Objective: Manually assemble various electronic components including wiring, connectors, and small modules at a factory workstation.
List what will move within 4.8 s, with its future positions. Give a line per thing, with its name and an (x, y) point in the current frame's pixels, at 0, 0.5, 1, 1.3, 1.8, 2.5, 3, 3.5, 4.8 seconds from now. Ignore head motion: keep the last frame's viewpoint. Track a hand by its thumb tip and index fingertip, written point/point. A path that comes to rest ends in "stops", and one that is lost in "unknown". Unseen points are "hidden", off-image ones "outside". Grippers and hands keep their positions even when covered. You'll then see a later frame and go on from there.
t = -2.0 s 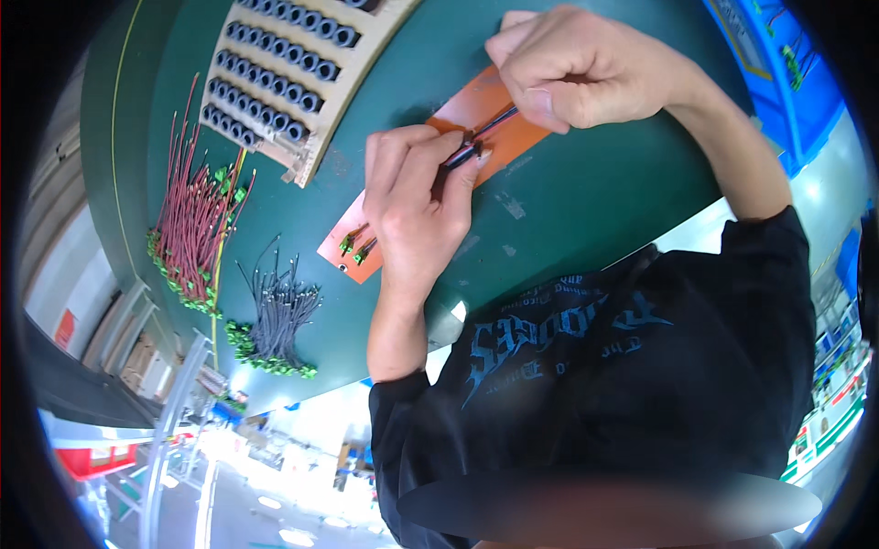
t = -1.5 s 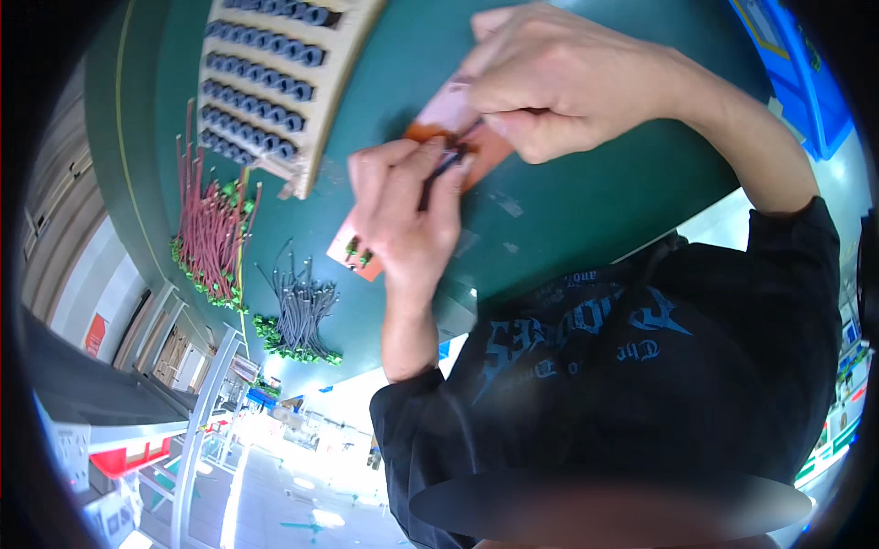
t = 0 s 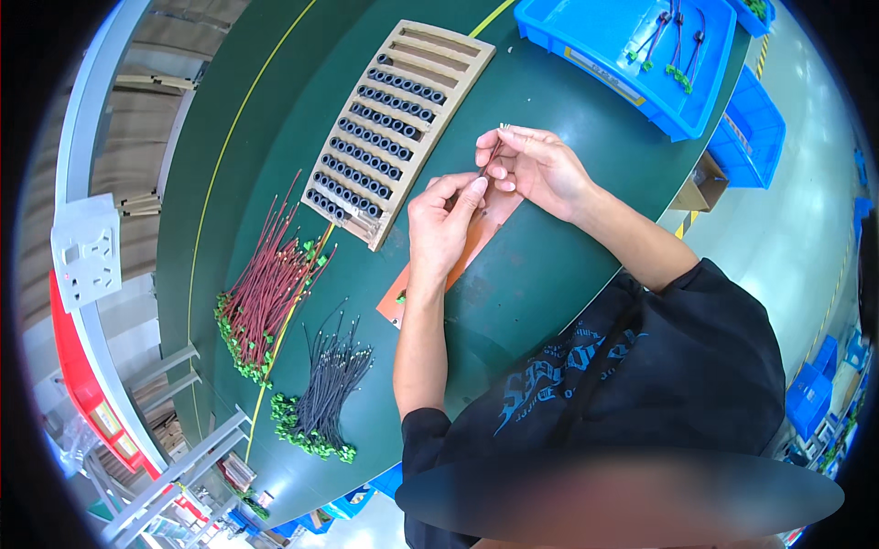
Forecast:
red and black wire assembly with ferrite core: (481, 185) (495, 174) (477, 198) (448, 223) (425, 229) (435, 229) (442, 225) (449, 235) (431, 273)
left hand: (482, 184)/(483, 183) (481, 175)/(486, 176) (467, 183)/(478, 187) (463, 220)/(460, 197) (459, 219)/(445, 192) (461, 221)/(453, 203) (444, 208)/(454, 201) (424, 186)/(458, 194) (443, 240)/(457, 215)
right hand: (507, 129)/(485, 144) (502, 132)/(477, 141) (480, 155)/(466, 160) (481, 142)/(463, 140) (454, 172)/(434, 169) (469, 135)/(442, 139) (474, 133)/(444, 130) (487, 126)/(460, 119) (468, 144)/(441, 141)

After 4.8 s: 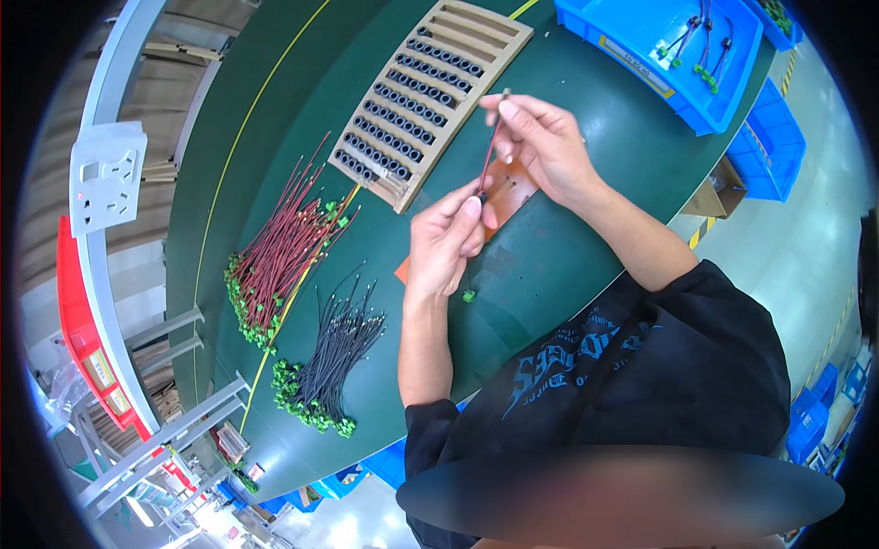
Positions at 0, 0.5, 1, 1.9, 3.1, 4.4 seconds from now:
red and black wire assembly with ferrite core: (478, 199) (685, 43) (695, 30) (700, 18) stops
dark ferrite ring core: hidden hidden hidden (449, 50) (382, 114) (434, 87)
red wire with green connector: hidden hidden hidden (298, 263) (283, 333) (247, 390)
black wire with green connector: hidden hidden hidden hidden (313, 304) (238, 373)
left hand: (474, 201)/(488, 180) (411, 296)/(358, 271) (460, 270)/(447, 261) (307, 281)/(303, 273) (311, 305)/(306, 297) (258, 381)/(245, 371)
right hand: (507, 109)/(480, 105) outside outside (455, 51)/(448, 43) (386, 120)/(372, 110) (440, 86)/(422, 81)

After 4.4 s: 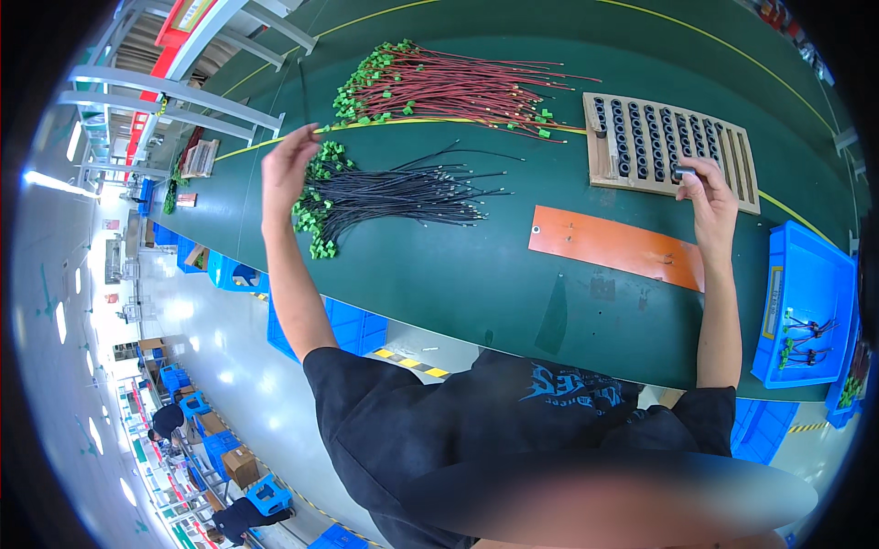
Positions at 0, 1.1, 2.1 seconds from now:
dark ferrite ring core: (684, 170) (685, 217) (662, 251)
red wire with green connector: (295, 140) (249, 152) (570, 242)
black wire with green connector: (306, 121) (270, 172) (597, 242)
left hand: (312, 145)/(313, 126) (246, 135)/(248, 118) (577, 247)/(563, 252)
right hand: (687, 175)/(683, 159) (693, 218)/(683, 206) (653, 249)/(643, 230)

